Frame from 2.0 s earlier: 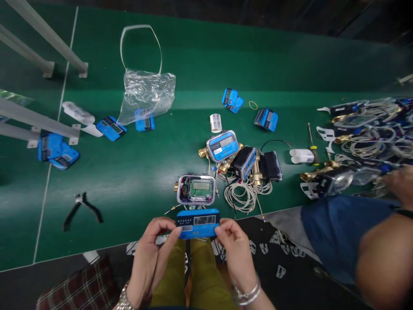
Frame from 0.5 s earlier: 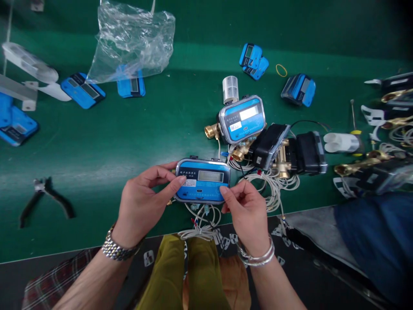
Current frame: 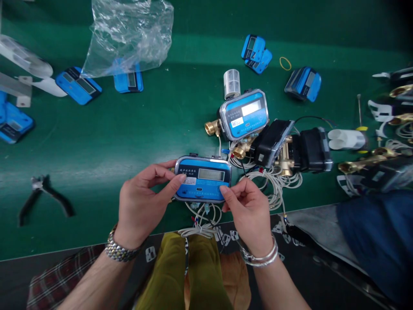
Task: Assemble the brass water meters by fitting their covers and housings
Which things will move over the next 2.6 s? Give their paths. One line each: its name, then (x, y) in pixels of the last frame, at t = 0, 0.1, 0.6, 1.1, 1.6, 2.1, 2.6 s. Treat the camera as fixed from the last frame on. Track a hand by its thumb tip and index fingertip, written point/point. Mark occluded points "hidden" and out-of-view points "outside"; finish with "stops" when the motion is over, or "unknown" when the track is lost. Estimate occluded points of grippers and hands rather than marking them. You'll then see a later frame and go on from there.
left hand: (184, 177)/(176, 181) (184, 177)/(176, 181) (183, 178)/(176, 181) (182, 179)/(176, 182) (191, 194)/(171, 166) (191, 195)/(179, 161) (192, 191)/(180, 161)

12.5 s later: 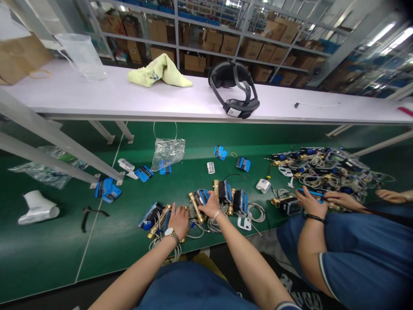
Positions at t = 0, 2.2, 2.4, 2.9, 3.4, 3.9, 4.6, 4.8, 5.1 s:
brass water meter with clear-rimmed housing: (177, 219) (165, 217) (157, 219) (130, 221) stops
brass water meter with blue face: (201, 201) hidden (193, 221) (172, 218) (172, 215) (167, 213) (171, 215) stops
brass water meter with black housing: (223, 193) (223, 193) (223, 193) (221, 191) (199, 192) (196, 195) (204, 198) (205, 204) (200, 216)
brass water meter with clear lid: (152, 218) (140, 221) (131, 222) (98, 227) (103, 226) stops
left hand: (188, 225)/(191, 210) (172, 227)/(170, 208) (162, 219)/(157, 206) (135, 222)/(127, 208) (184, 229)/(190, 213) (176, 223)/(184, 211) (207, 200)/(203, 185) (211, 204)/(204, 188) (206, 217)/(194, 204)

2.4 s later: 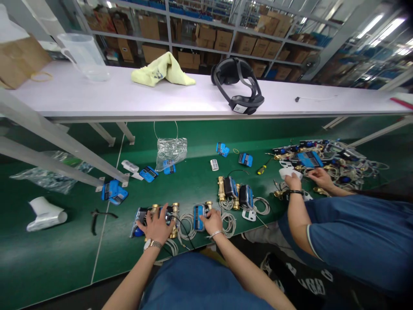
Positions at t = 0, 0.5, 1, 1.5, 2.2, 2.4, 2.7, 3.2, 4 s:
brass water meter with clear-rimmed housing: (166, 218) (140, 221) stops
brass water meter with blue face: (201, 218) (181, 216) (180, 213) (175, 212) (179, 213) stops
brass water meter with black housing: (228, 189) (226, 188) (204, 189) (201, 193) (210, 196) (211, 201) (207, 213) (202, 216) (204, 218)
brass water meter with black housing: (245, 196) (245, 196) (245, 196) (245, 196) (248, 195) (245, 196) (243, 196) (223, 212) (223, 213)
brass water meter with clear lid: (142, 222) (110, 229) (114, 227) stops
left hand: (172, 218)/(166, 205) (146, 221)/(136, 209) (194, 226)/(198, 210) (186, 220)/(192, 208) (214, 197)/(209, 183) (218, 200)/(210, 185) (214, 213)/(202, 201) (206, 216)/(196, 208) (199, 217)/(198, 211)
right hand: (203, 216)/(207, 215) (219, 196)/(227, 187) (207, 196)/(214, 187) (210, 196)/(212, 197) (253, 200)/(255, 199) (253, 196)/(249, 199) (245, 197)/(245, 196) (231, 218)/(230, 206) (214, 167)/(216, 165)

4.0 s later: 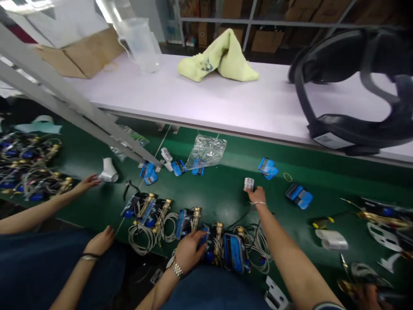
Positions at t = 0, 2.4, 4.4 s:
brass water meter with black housing: (212, 241) (215, 246) (237, 301)
white backing paper with cutouts: (276, 294) (283, 302) (248, 299)
left hand: (203, 243)/(206, 234) (213, 251)/(208, 228) outside
right hand: (245, 187)/(249, 185) (310, 306)/(299, 305) outside

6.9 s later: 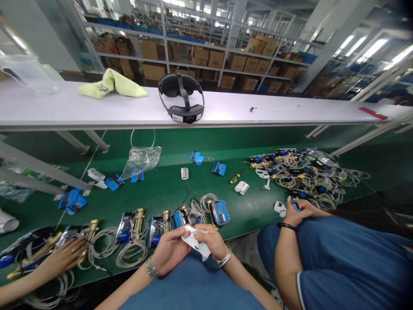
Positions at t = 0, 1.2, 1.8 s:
white backing paper with cutouts: (196, 243) (195, 240) (195, 228)
left hand: (186, 228)/(185, 235) (186, 223)/(186, 228) (195, 230)/(193, 238)
right hand: (193, 235)/(197, 242) (193, 230)/(195, 240) (198, 220)/(200, 232)

